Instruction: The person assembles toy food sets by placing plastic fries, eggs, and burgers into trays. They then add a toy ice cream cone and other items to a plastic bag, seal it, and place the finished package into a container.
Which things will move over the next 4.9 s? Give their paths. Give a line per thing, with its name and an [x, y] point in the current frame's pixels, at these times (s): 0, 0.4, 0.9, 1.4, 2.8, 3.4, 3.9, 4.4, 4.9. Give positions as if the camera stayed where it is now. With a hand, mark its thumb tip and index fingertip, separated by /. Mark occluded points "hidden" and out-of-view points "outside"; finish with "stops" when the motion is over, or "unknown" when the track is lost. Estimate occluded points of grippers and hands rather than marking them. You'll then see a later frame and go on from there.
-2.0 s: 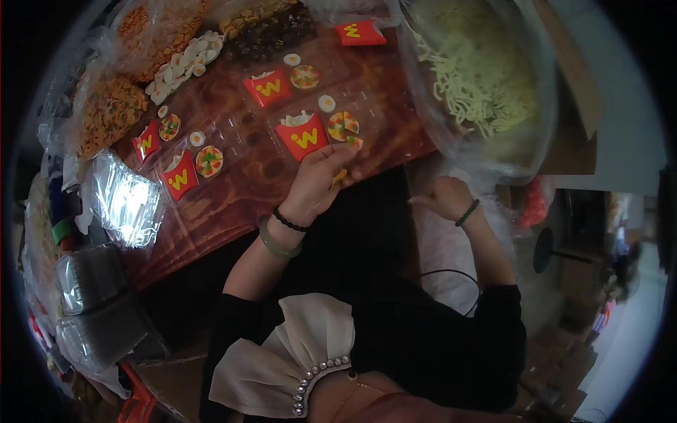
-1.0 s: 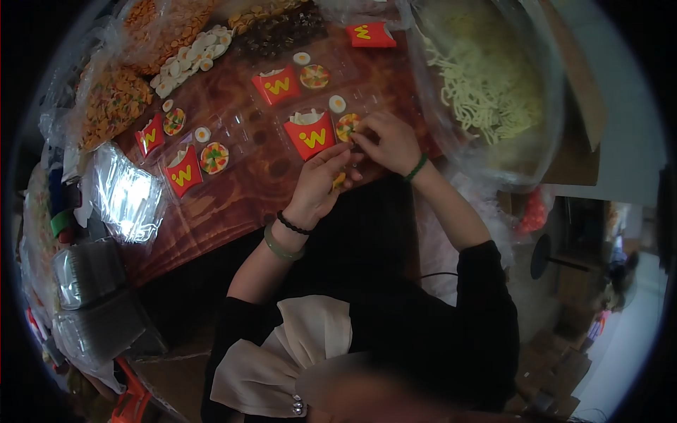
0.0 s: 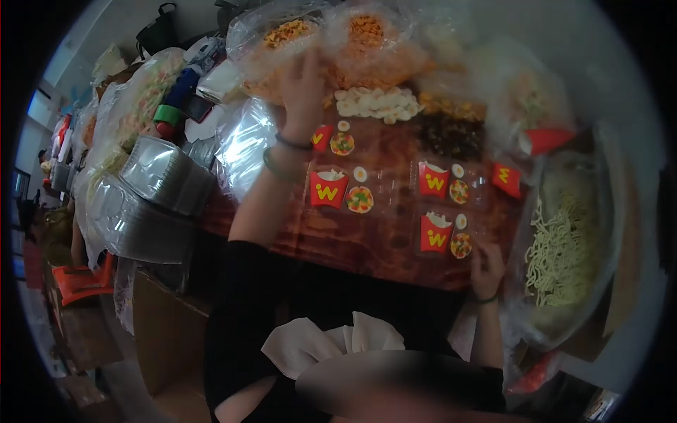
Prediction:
handful of orange toy pieces: hidden hidden hidden hidden [346, 164] [334, 145] [328, 152] [325, 159] [326, 171]
small orange toy piece: hidden hidden hidden hidden hidden [348, 123] [359, 115] [357, 125] [357, 125]
left hand: [313, 54]/[321, 53] [338, 8]/[340, 3] [373, 32]/[369, 19] [373, 13]/[376, 13] [354, 150]/[360, 150] [332, 122]/[342, 121] [326, 133]/[335, 133] [324, 136]/[334, 136] [325, 144]/[334, 145]
right hand: [475, 252]/[478, 242] [462, 203]/[463, 193] [452, 180]/[450, 171] [453, 176]/[452, 167] [364, 155]/[364, 150] [352, 122]/[352, 119] [355, 121]/[358, 114] [388, 125]/[388, 121] [352, 122]/[354, 116]

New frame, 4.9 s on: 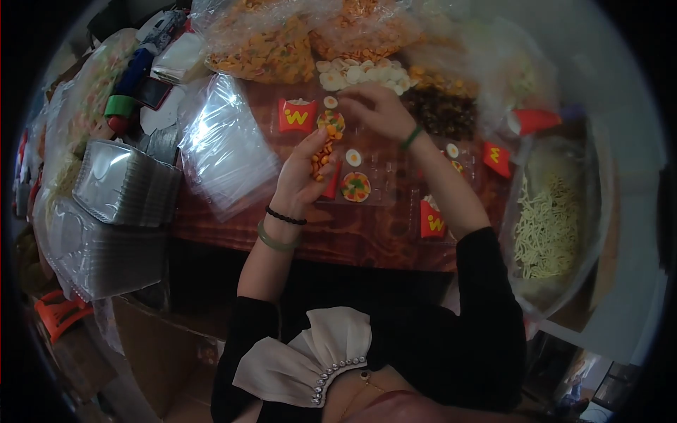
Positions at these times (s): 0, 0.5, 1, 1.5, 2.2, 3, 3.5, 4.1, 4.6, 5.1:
handful of orange toy pieces: [322, 160] [366, 210] [376, 233] [369, 231] [368, 220] [448, 295] [427, 276] [352, 222] [370, 216] [431, 200]
small orange toy piece: hidden [380, 189] [390, 200] [388, 163] [373, 162] stops
small orange toy piece: hidden hidden hidden hidden hidden hidden hidden hidden [381, 201] [469, 149]
left hand: [319, 128]/[330, 128] [371, 188]/[378, 193] [380, 203]/[390, 207] [370, 204]/[375, 213] [365, 190]/[380, 197] [464, 272]/[468, 284] [442, 251]/[448, 260] [345, 196]/[366, 197] [367, 190]/[387, 187] [441, 178]/[453, 180]
right hand: [348, 100]/[349, 93] [386, 200]/[382, 191] [399, 208]/[394, 197] [392, 167]/[388, 163] [389, 210]/[383, 191] [499, 312]/[494, 309] [467, 272]/[467, 264] [377, 157]/[377, 153] [395, 197]/[388, 189] [468, 154]/[468, 150]

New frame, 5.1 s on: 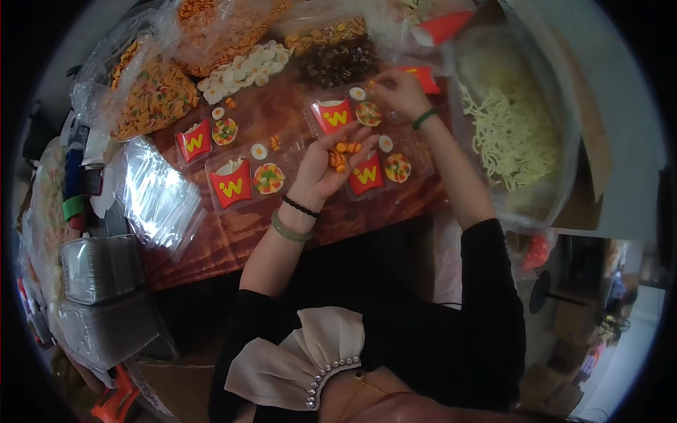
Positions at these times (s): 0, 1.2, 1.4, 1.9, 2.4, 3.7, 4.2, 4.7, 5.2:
handful of orange toy pieces: [342, 154] [352, 143] [359, 150] [368, 200] [347, 179] hidden hidden hidden hidden
small orange toy piece: hidden hidden hidden [401, 138] [388, 142] stops
handful of toy burgers: hidden hidden hidden hidden hidden hidden outside [347, 89] [349, 141]
left hand: [341, 128]/[358, 123] [349, 117]/[365, 107] [356, 123]/[372, 113] [371, 172]/[387, 165] [339, 153]/[360, 149] [325, 16]/[327, 17] outside [342, 76]/[350, 72] [346, 130]/[352, 127]
right hand: [371, 89]/[372, 85] [371, 139]/[365, 126] [374, 150]/[371, 137] [402, 141]/[404, 136] [412, 139]/[413, 124] [395, 127]/[394, 100] [412, 123]/[412, 102] [362, 74]/[361, 69] [381, 97]/[386, 96]

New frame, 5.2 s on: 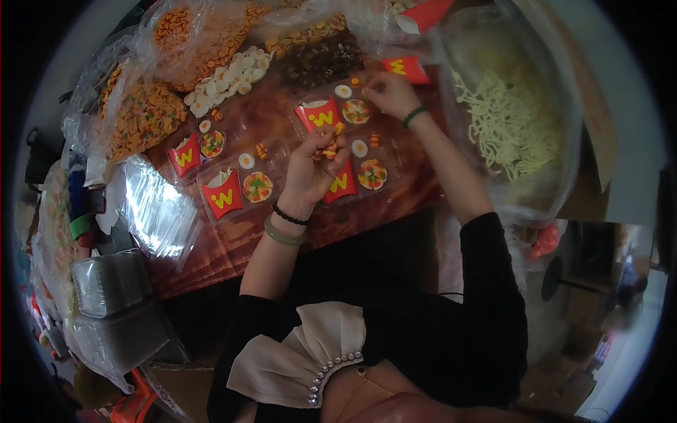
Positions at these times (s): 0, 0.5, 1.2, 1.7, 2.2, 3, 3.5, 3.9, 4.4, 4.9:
handful of toy burgers: [329, 145] [348, 155] [366, 207] [369, 204] [328, 198] [268, 206] [272, 205] [264, 211] [277, 204] [293, 201]
left hand: [325, 134]/[331, 130] [348, 144]/[352, 136] [364, 194]/[370, 190] [361, 189]/[375, 183] [315, 185]/[332, 176] [255, 204]/[262, 185] [263, 206]/[266, 185] [251, 211]/[258, 186] [273, 207]/[273, 181] [284, 205]/[292, 175]
right hand: [365, 93]/[372, 91] [369, 139]/[364, 134] [387, 157]/[388, 148] [388, 154]/[389, 149] [329, 185]/[323, 179] [267, 171]/[270, 163] [280, 209]/[273, 206] [388, 264]/[391, 261] [314, 211]/[313, 206] [321, 193]/[313, 183]

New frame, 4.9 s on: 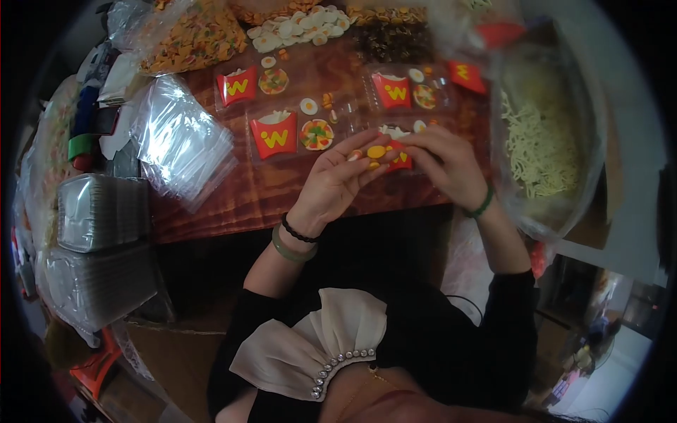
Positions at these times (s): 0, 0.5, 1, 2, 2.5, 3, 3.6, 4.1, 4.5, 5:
handful of toy burgers: [373, 155] [289, 131] [237, 103] outside hidden hidden hidden hidden hidden hidden
handful of brown toy cola bottles: hidden hidden hidden hidden hidden hidden [389, 8] [345, 81] [314, 157] [291, 175]
left hand: [366, 156]/[377, 131] [290, 128]/[291, 107] [227, 97]/[231, 82] outside outside [406, 40]/[405, 26] outside [345, 55]/[360, 63] [313, 133]/[330, 131] [284, 153]/[298, 145]
right hand: [412, 153]/[407, 142] [309, 118]/[307, 110] [288, 64]/[294, 61] [297, 60]/[303, 56] [357, 37]/[357, 33] [415, 42]/[416, 37] [420, 20]/[418, 21] [363, 39]/[357, 42] [343, 100]/[335, 102] [342, 132]/[340, 133]

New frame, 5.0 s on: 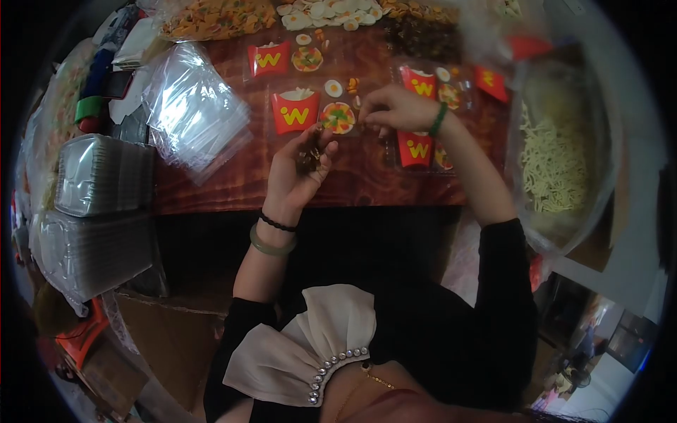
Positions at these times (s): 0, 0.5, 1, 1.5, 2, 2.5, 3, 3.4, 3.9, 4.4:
handful of brown toy cola bottles: [309, 157] [314, 155] [317, 152] [327, 137] [325, 100] [292, 106] [294, 104] [323, 108] [372, 142] [411, 178]
left hand: [304, 133]/[320, 127] [307, 132]/[323, 123] [309, 131]/[332, 119] [321, 114]/[344, 102] [316, 78]/[327, 64] [284, 83]/[301, 68] [283, 84]/[302, 70] [313, 84]/[333, 73] [369, 115]/[383, 114] [416, 153]/[428, 156]
right hand: [366, 119]/[362, 121] [371, 124]/[366, 119] [367, 122]/[365, 115] [363, 119]/[358, 112] [345, 79]/[346, 81] [338, 53]/[342, 53] [333, 63]/[336, 57] [337, 85]/[330, 78] [392, 127]/[386, 115] [459, 121]/[456, 114]

